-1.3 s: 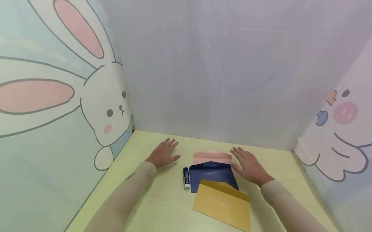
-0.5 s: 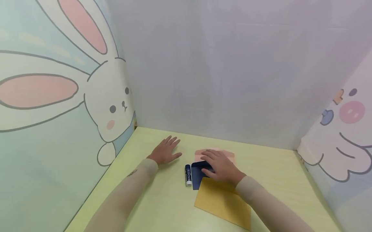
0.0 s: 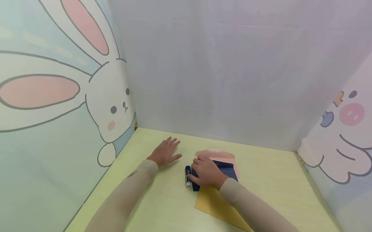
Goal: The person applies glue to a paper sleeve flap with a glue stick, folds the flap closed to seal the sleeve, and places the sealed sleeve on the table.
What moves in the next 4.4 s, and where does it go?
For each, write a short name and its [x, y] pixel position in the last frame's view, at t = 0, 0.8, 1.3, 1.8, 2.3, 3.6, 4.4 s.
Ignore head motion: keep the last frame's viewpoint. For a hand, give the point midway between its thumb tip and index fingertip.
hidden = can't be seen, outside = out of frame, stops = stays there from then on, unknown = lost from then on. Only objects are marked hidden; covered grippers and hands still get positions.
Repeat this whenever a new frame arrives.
navy and white glue stick: [188, 178] [185, 176] [197, 167] [206, 164] [209, 167] [211, 165] [215, 161]
navy glue stick cap: [188, 168] [178, 171] [190, 164] [198, 162] [201, 164] hidden [188, 153]
right hand: [192, 175] [187, 180] [201, 172] [209, 171] [211, 172] [210, 169] [215, 165]

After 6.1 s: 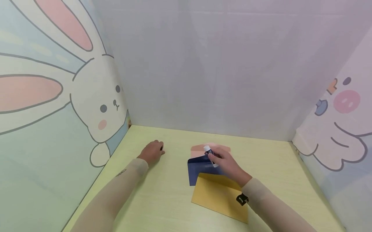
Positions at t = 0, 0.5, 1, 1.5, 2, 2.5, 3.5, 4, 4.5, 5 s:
left hand: [162, 154] [163, 150] [192, 157] [205, 168] [206, 167] [205, 168] [204, 170] [204, 165] stops

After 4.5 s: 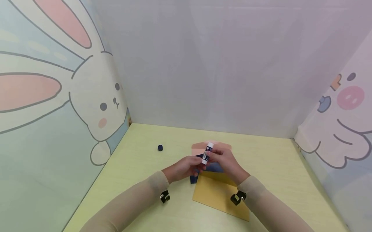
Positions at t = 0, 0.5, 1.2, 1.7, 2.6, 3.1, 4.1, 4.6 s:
navy and white glue stick: [208, 153] [208, 153] [206, 154] [209, 154] [208, 153] [207, 153] [209, 146] [208, 146]

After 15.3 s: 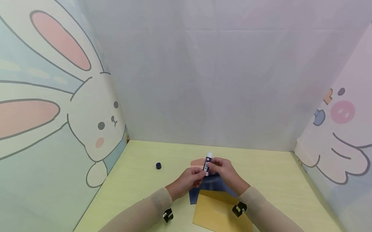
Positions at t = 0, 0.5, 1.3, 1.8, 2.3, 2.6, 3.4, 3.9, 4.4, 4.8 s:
navy and white glue stick: [208, 164] [208, 164] [219, 162] [226, 164] [230, 167] [225, 174] [218, 181] [220, 181] [224, 182] [227, 181]
yellow paper envelope: [223, 214] [223, 214] [223, 214] [224, 213] [222, 210] [222, 197] stops
left hand: [208, 176] [207, 177] [208, 176] [209, 196] [211, 202] [209, 197] stops
right hand: [207, 166] [207, 166] [216, 161] [224, 161] [227, 167] [221, 177] [213, 188] [217, 188] [221, 189] [224, 188]

